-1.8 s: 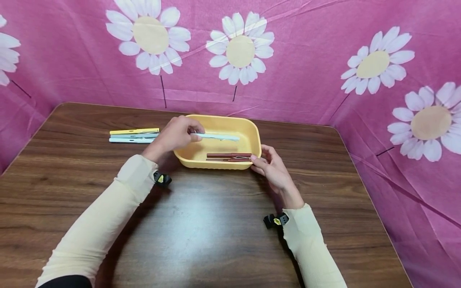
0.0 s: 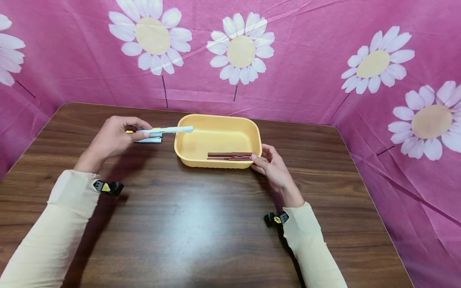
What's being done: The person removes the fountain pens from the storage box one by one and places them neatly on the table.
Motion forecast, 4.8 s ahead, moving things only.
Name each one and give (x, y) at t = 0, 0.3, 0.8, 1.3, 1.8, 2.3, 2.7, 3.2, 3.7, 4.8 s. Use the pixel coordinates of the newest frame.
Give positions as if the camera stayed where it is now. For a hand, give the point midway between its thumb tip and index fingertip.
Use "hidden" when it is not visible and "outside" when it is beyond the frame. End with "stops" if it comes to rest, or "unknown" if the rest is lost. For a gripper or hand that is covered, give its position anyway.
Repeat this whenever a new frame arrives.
light blue fountain pen: (165, 130) (158, 132) (148, 136) (138, 141) (135, 145) (134, 144) (134, 144) (134, 145) (130, 146) (130, 146)
left hand: (152, 132) (147, 135) (135, 139) (124, 143) (122, 145) (122, 144) (122, 145) (120, 145) (123, 139) (182, 134)

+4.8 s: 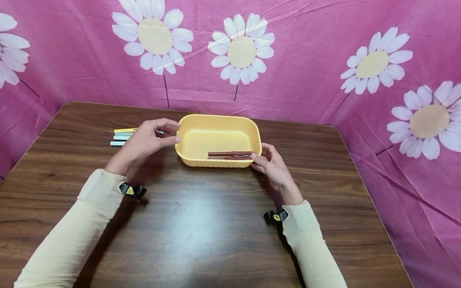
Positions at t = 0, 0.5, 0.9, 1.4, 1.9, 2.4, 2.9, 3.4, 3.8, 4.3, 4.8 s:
maroon fountain pen: (230, 154) (230, 154) (230, 154) (230, 154) (229, 154) (228, 152) (227, 143) (219, 138) (212, 136) (201, 137) (187, 137)
left hand: (183, 133) (207, 136) (219, 138) (227, 144) (226, 155) (226, 155) (222, 144) (213, 139) (207, 138) (194, 139) (180, 139)

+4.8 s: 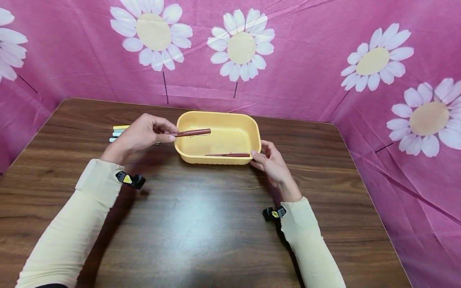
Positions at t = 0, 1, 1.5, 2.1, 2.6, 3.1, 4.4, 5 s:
maroon fountain pen: (187, 134) (164, 139) (153, 140) (140, 146) (133, 147) (132, 146) (127, 144) (127, 144)
left hand: (179, 136) (157, 140) (146, 142) (134, 147) (129, 145) (127, 144) (144, 132) (177, 129)

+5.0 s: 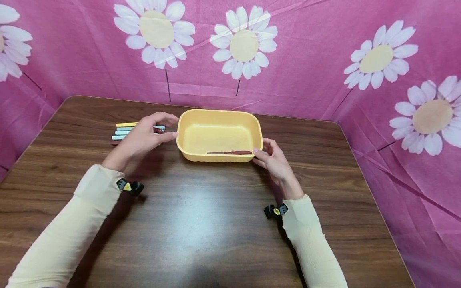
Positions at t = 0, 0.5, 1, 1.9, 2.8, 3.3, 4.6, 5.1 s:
maroon fountain pen: (230, 153) (230, 153) (230, 153) (230, 153) (226, 152) (222, 148) (218, 132) (210, 131)
left hand: (180, 127) (206, 133) (223, 143) (229, 147) (225, 153) (224, 151) (219, 132) (211, 131)

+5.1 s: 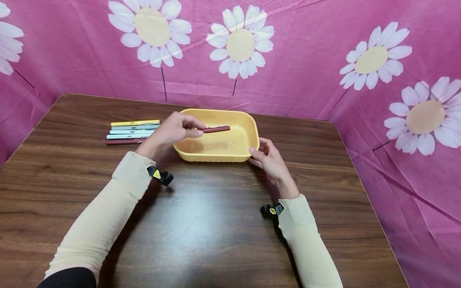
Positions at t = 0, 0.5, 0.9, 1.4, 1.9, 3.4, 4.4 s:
maroon fountain pen: (207, 130) (194, 130) (183, 131) (165, 133) (148, 139) (134, 146) (133, 148)
left hand: (207, 131) (194, 131) (183, 131) (164, 133) (146, 139) (132, 146) (129, 140)

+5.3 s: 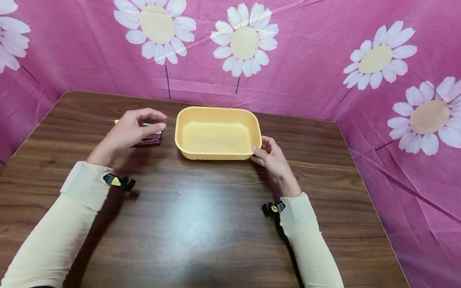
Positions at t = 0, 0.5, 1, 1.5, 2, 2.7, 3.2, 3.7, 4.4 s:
white fountain pen: hidden hidden hidden hidden hidden hidden (225, 150) (224, 144) (223, 138)
left hand: (168, 122) (197, 123) (214, 130) (228, 140) (231, 148) (225, 151) (225, 151) (225, 145) (225, 137)

